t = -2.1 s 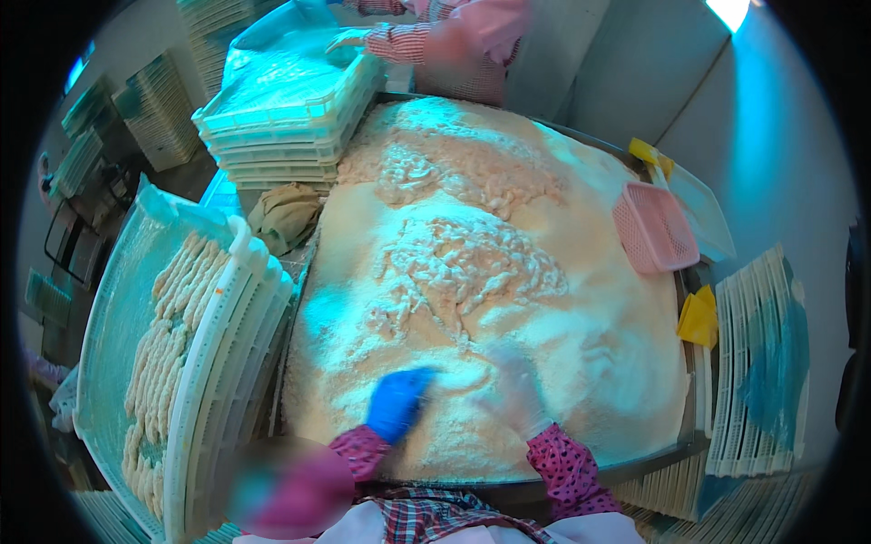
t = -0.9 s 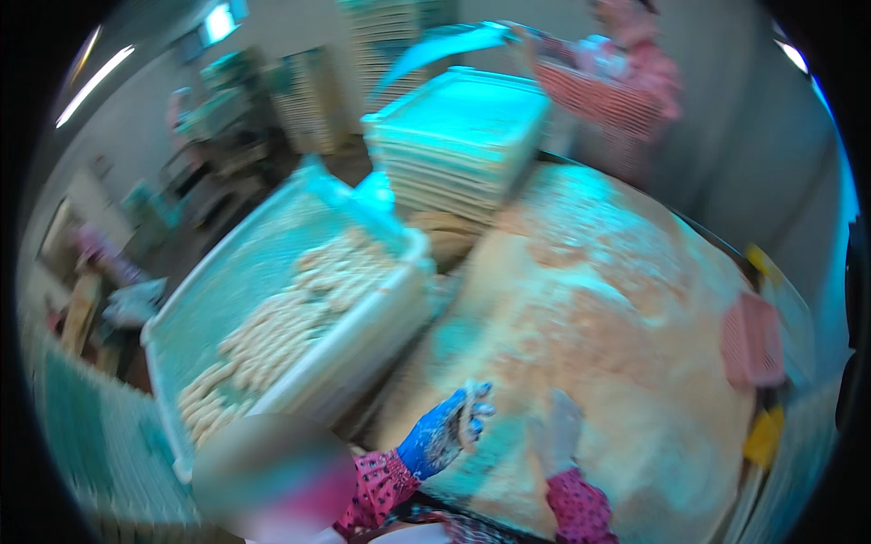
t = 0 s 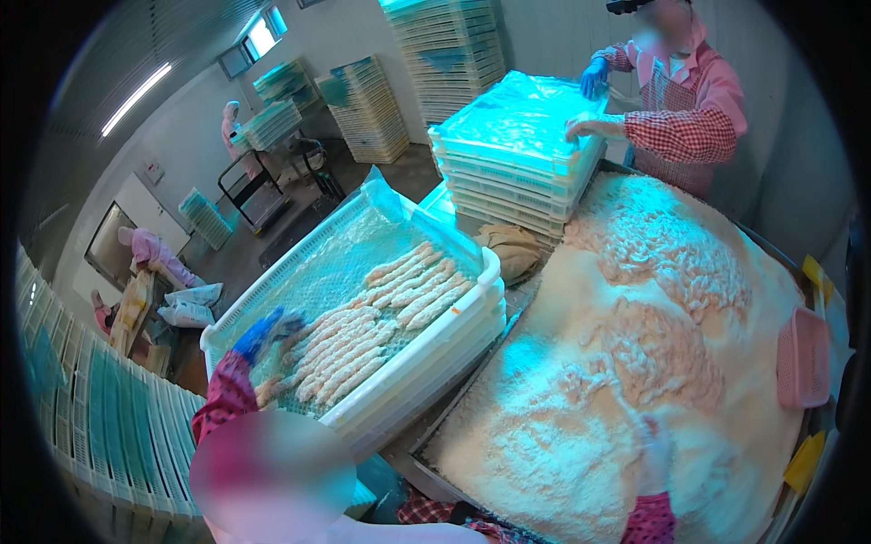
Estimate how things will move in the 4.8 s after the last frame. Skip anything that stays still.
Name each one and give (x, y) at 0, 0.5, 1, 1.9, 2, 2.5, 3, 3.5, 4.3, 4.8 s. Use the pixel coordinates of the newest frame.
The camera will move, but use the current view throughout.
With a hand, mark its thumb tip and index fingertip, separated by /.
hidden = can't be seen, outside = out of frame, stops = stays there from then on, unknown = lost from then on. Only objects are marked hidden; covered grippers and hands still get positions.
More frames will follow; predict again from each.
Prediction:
breaded chicken strip: (293, 339) hidden hidden hidden hidden hidden (280, 388) (280, 388) hidden hidden
breaded chicken strip: (627, 407) (609, 454) (561, 430) (591, 441) (564, 421) (548, 461) (520, 441) (533, 449) (264, 358) hidden
left hand: (282, 309)/(302, 316) (481, 450)/(496, 409) (560, 430)/(567, 410) (570, 444)/(579, 425) (568, 428)/(573, 414) (539, 444)/(557, 440) (522, 437)/(537, 433) (524, 423)/(546, 420) (268, 341)/(282, 336) (582, 465)/(594, 445)
right hand: (641, 426)/(644, 420) (629, 467)/(642, 452) (677, 444)/(682, 432) (635, 458)/(645, 438) (641, 453)/(653, 432) (570, 464)/(591, 432) (621, 458)/(627, 439) (570, 485)/(581, 428) (669, 445)/(679, 429) (620, 466)/(633, 454)

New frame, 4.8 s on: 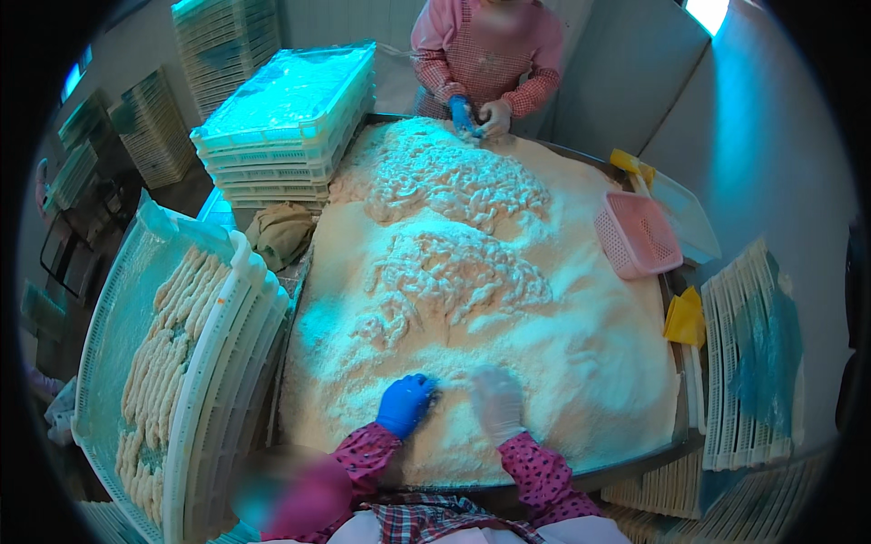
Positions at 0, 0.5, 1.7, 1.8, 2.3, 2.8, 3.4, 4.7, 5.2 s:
breaded chicken strip: (446, 385) (417, 421) (115, 384) (112, 388) hidden hidden hidden hidden hidden
breaded chicken strip: hidden hidden hidden hidden (440, 379) (432, 403) (253, 375) hidden hidden
breaded chicken strip: hidden hidden hidden hidden hidden hidden hidden (494, 371) (446, 382)
left hand: (433, 405)/(435, 382) (431, 415)/(431, 381) (112, 345)/(121, 332) (108, 348)/(117, 332) (412, 404)/(416, 376) (427, 401)/(428, 380) (218, 376)/(241, 360) (471, 382)/(482, 371) (400, 394)/(411, 374)
right hand: (472, 392)/(479, 376) (410, 405)/(417, 364) (421, 334)/(420, 322) (421, 351)/(419, 337) (481, 382)/(485, 367) (424, 395)/(429, 363) (473, 324)/(471, 313) (501, 378)/(515, 358) (483, 388)/(490, 365)

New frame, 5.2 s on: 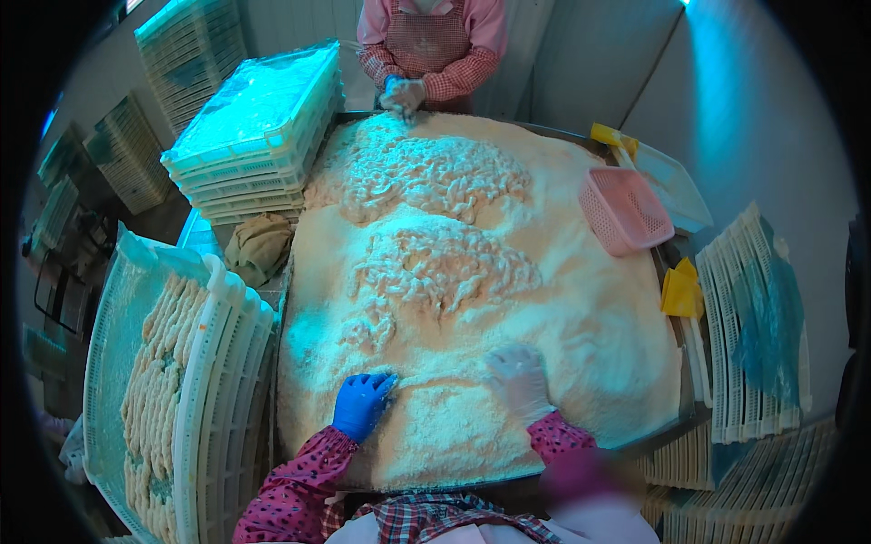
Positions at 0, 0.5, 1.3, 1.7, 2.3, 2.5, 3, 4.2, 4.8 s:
breaded chicken strip: (438, 381) (428, 364) (299, 371) (129, 400) hidden hidden hidden hidden hidden
breaded chicken strip: hidden hidden hidden hidden (397, 368) (424, 381) (432, 378) (150, 300) hidden
breaded chicken strip: hidden hidden hidden hidden hidden hidden hidden (475, 292) (502, 353)
left hand: (394, 398)/(402, 377) (428, 385)/(421, 365) (266, 360)/(291, 336) (106, 364)/(119, 357) (108, 399)/(112, 384) (302, 444)/(285, 389) (428, 391)/(428, 367) (136, 288)/(156, 289) (309, 399)/(311, 375)
right hand: (476, 383)/(481, 360) (478, 371)/(478, 345) (466, 319)/(461, 307) (464, 320)/(455, 308) (454, 379)/(444, 354) (445, 406)/(435, 370) (454, 386)/(454, 363) (485, 293)/(487, 286) (506, 369)/(510, 352)

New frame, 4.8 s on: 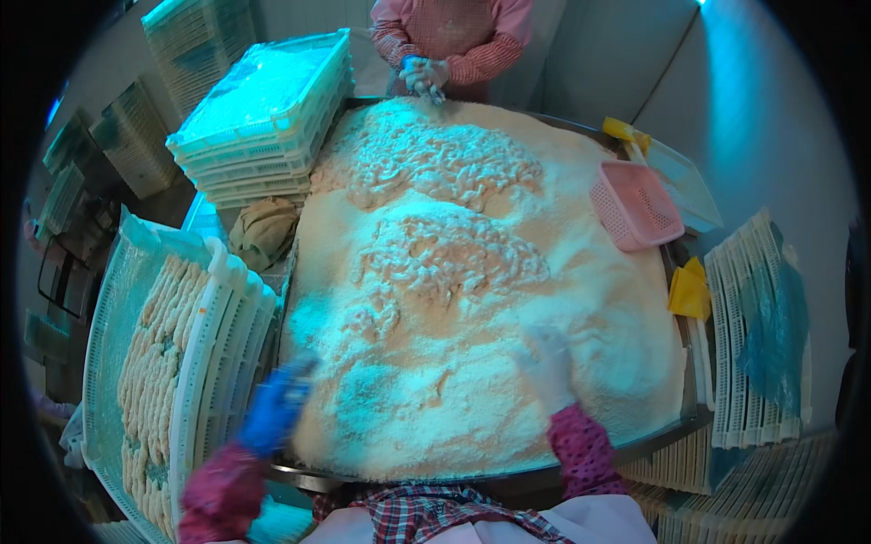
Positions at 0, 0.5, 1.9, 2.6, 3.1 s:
breaded chicken strip: (501, 345) (444, 370) (407, 397) (411, 403) (135, 402)
left hand: (305, 389)/(307, 365) (400, 389)/(414, 370) (397, 389)/(408, 360) (387, 379)/(409, 369) (122, 409)/(137, 397)
right hand: (505, 362)/(509, 345) (500, 362)/(497, 344) (406, 398)/(398, 357) (397, 409)/(399, 367) (486, 271)/(495, 261)

